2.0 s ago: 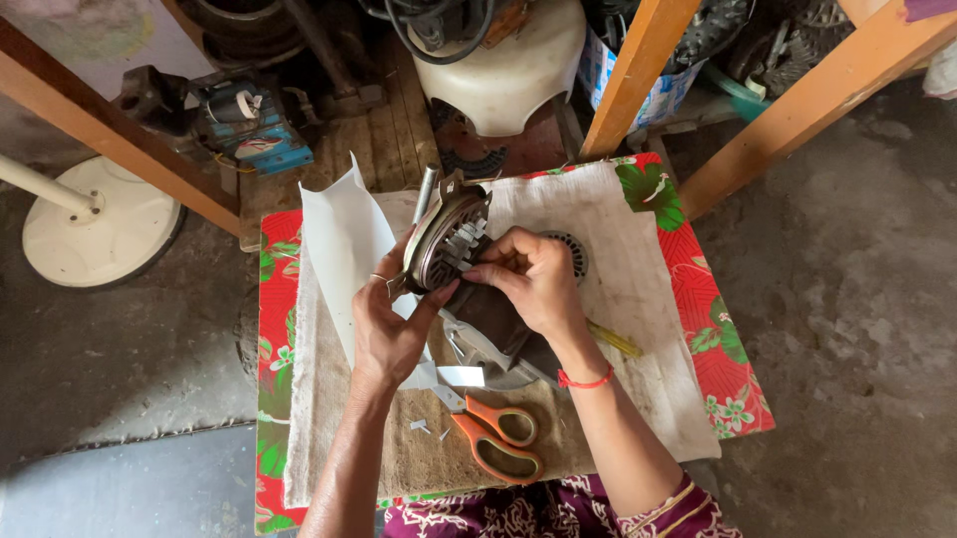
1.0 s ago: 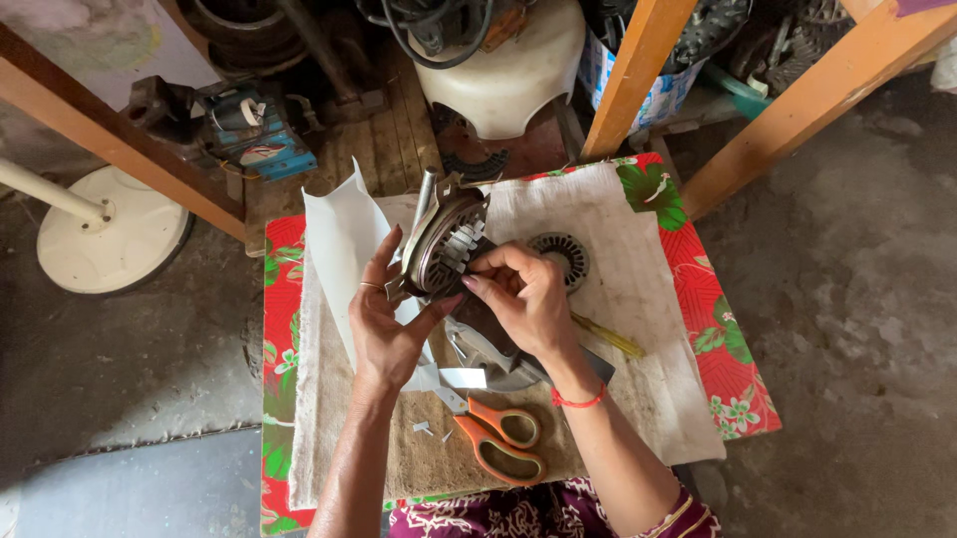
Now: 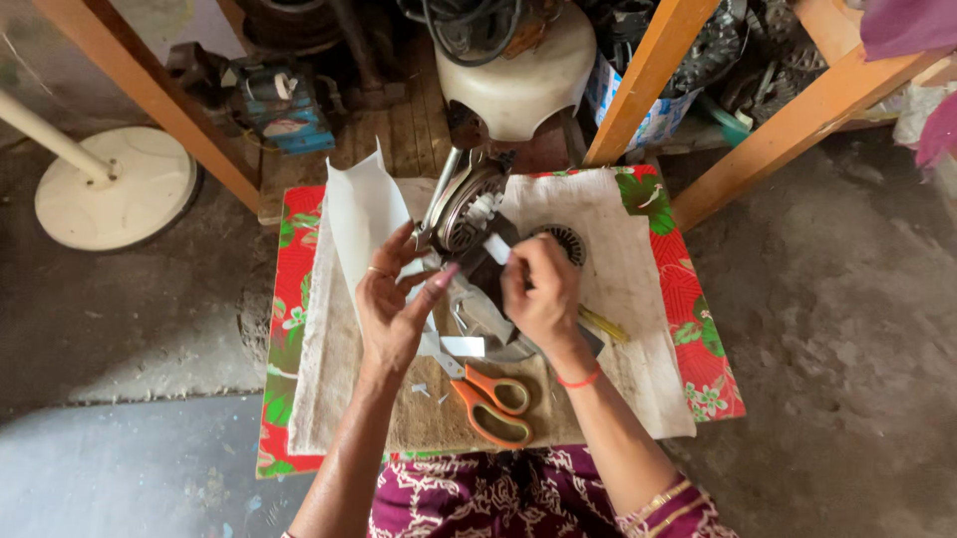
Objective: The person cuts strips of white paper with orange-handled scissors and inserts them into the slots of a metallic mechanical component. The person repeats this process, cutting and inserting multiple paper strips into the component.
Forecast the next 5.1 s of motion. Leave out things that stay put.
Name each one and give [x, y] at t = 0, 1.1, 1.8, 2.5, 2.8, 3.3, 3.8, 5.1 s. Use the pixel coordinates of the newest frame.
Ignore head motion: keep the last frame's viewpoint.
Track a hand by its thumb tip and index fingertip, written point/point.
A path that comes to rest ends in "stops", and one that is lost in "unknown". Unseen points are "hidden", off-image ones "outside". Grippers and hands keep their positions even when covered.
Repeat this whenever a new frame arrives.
orange-handled scissors: [467, 383] [466, 368] [471, 380] [503, 391] [503, 393] [501, 395] [501, 395] [470, 376]
small white paper strip: [496, 248] [436, 320] [439, 321] [439, 324] [445, 330] [451, 333] [450, 331] [442, 339]
left hand: [447, 276]/[407, 224] [433, 325]/[438, 315] [426, 326]/[426, 318] [434, 329]/[431, 314] [446, 337]/[443, 320] [448, 338]/[446, 323] [443, 338]/[441, 323] [433, 343]/[430, 327]
right hand: [515, 252]/[519, 256] [489, 396]/[476, 354] [477, 409]/[474, 392] [501, 450]/[505, 391] [501, 457]/[508, 387] [498, 456]/[504, 382] [502, 451]/[511, 393] [486, 398]/[479, 355]

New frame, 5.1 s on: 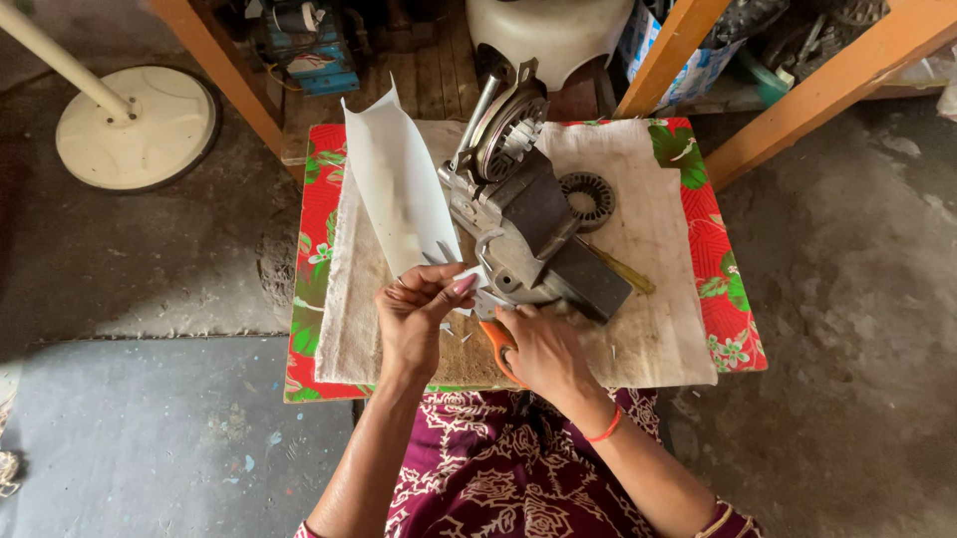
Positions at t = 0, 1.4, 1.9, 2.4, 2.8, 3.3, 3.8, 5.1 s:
small white paper strip: [473, 278] [519, 224] [523, 177] [523, 166] stops
left hand: [464, 282]/[461, 266] [515, 235]/[513, 220] [488, 202]/[488, 193] [530, 199]/[498, 172] [525, 203]/[503, 174] [532, 206]/[502, 171] [533, 203]/[505, 170] [539, 200]/[517, 162]
right hand: [509, 344]/[503, 303] [540, 229]/[531, 217] [543, 181]/[536, 174] [533, 165]/[533, 167] [528, 167]/[532, 164] [534, 173]/[536, 176] [529, 170]/[536, 169] [525, 167]/[548, 163]

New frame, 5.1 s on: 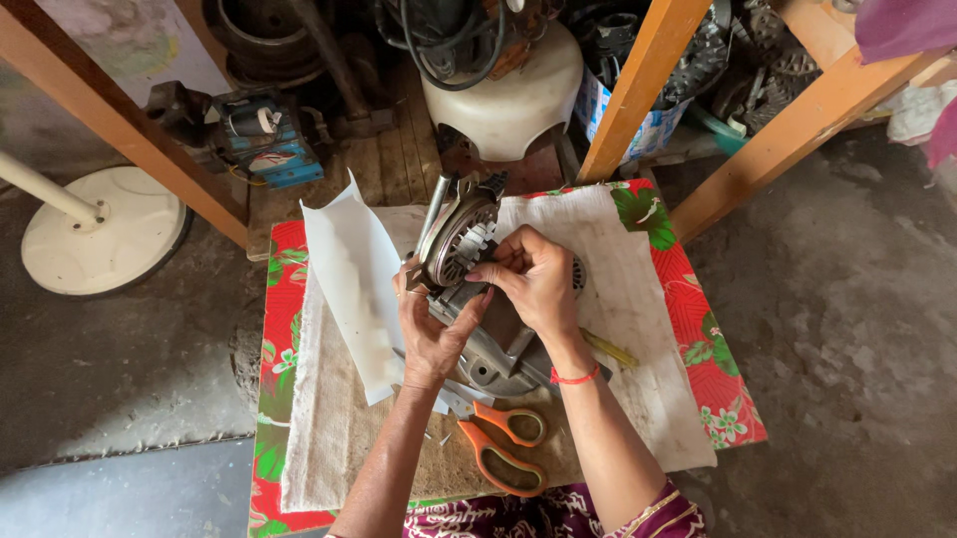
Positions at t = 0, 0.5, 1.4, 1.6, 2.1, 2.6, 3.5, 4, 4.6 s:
orange-handled scissors: [473, 417] [473, 417] [473, 417] [473, 417] [473, 417] [473, 417] [470, 413] [473, 410] [486, 399]
small white paper strip: [441, 405] [441, 405] [441, 405] [441, 405] [441, 405] [441, 405] [441, 405] [426, 400] [429, 388]
left hand: [489, 304]/[461, 267] [484, 297]/[453, 266] [484, 298]/[456, 263] [485, 296]/[458, 264] [485, 301]/[443, 262] [363, 344]/[349, 323] [426, 419]/[399, 394] [428, 413]/[415, 392] [416, 402]/[411, 392]
right hand: [472, 267]/[496, 262] [474, 263]/[495, 267] [475, 262]/[496, 265] [473, 262]/[496, 267] [473, 271]/[495, 270] [476, 250]/[495, 264] [499, 452]/[478, 415] [504, 450]/[485, 415] [505, 453]/[501, 414]

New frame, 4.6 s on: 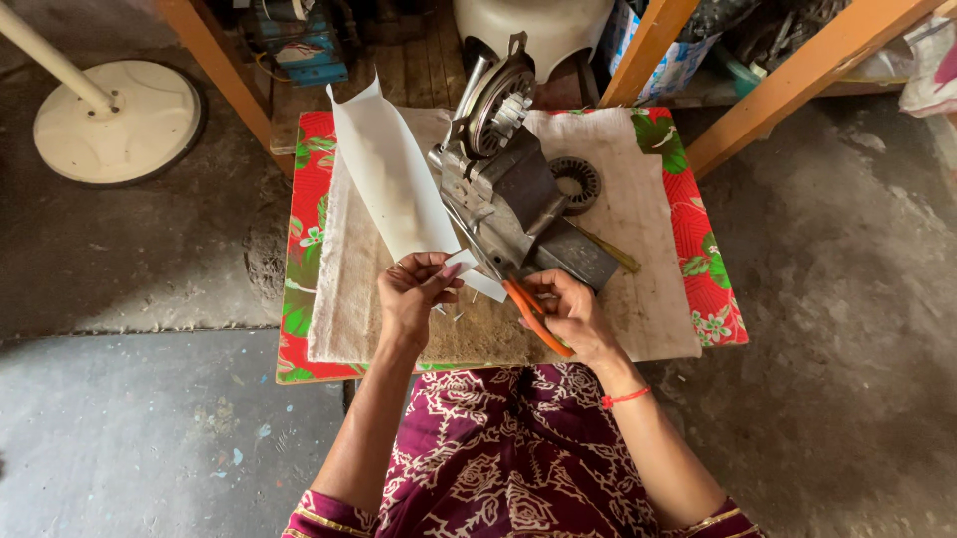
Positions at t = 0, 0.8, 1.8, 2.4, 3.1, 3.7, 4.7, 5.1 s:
orange-handled scissors: [508, 282] [517, 281] [502, 298] [494, 318] [496, 311] [498, 313] [503, 287] [486, 293]
small white paper strip: [461, 262] [460, 253] [456, 245] [446, 247] [452, 248] stops
left hand: [450, 268]/[446, 260] [450, 268]/[451, 247] [443, 255]/[442, 237] [444, 248]/[440, 231] [454, 256]/[451, 238] [454, 258]/[450, 239] [457, 264]/[448, 236] [451, 261]/[450, 244]
right hand: [526, 318]/[525, 286] [525, 315]/[523, 280] [505, 347]/[511, 292] [486, 373]/[500, 305] [489, 367]/[506, 302] [500, 361]/[508, 307] [500, 324]/[502, 286] [492, 317]/[498, 277]

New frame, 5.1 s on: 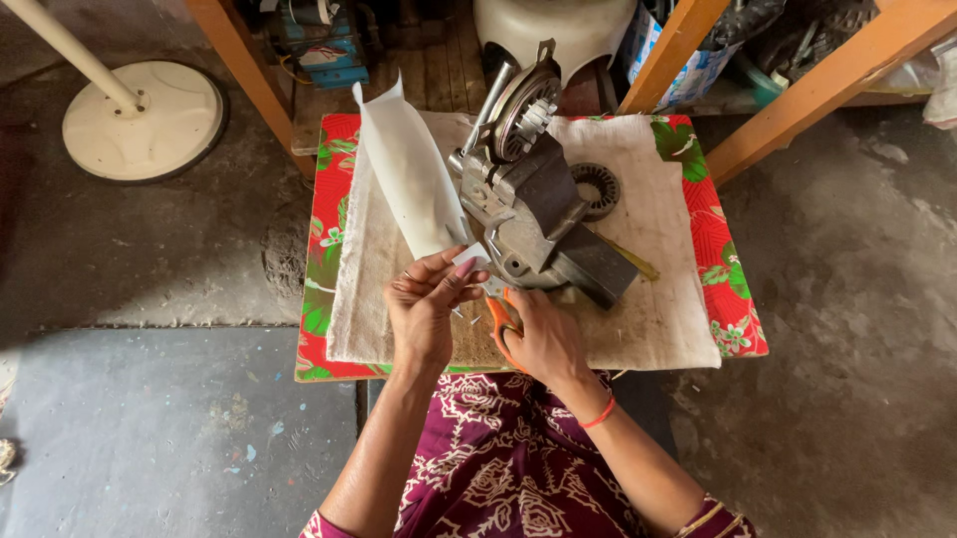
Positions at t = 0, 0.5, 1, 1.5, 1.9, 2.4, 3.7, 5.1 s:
small white paper strip: [471, 257] [506, 262] [532, 213] [522, 160] [522, 160] [520, 155] [528, 160] [517, 168]
left hand: [464, 267]/[463, 250] [495, 268]/[499, 250] [515, 215]/[518, 204] [498, 236]/[488, 218] [498, 237]/[489, 219] [495, 235]/[488, 216] [541, 74]/[505, 72] [534, 110]/[497, 121]
right hand: [504, 323]/[510, 283] [514, 292]/[514, 245] [545, 215]/[548, 206] [530, 162]/[531, 167] [522, 164]/[535, 170] [520, 159]/[527, 165] [531, 166]/[543, 158] [521, 170]/[543, 175]

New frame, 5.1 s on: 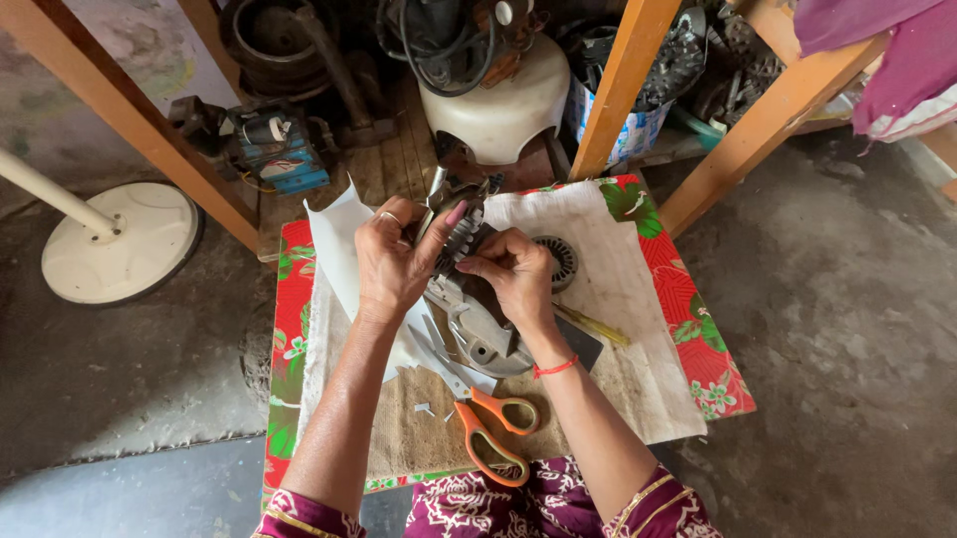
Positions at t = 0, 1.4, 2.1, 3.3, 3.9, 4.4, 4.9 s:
left hand: [456, 214]/[424, 227] [452, 269]/[432, 214] stops
right hand: [462, 261]/[485, 263] [471, 259]/[471, 251] stops

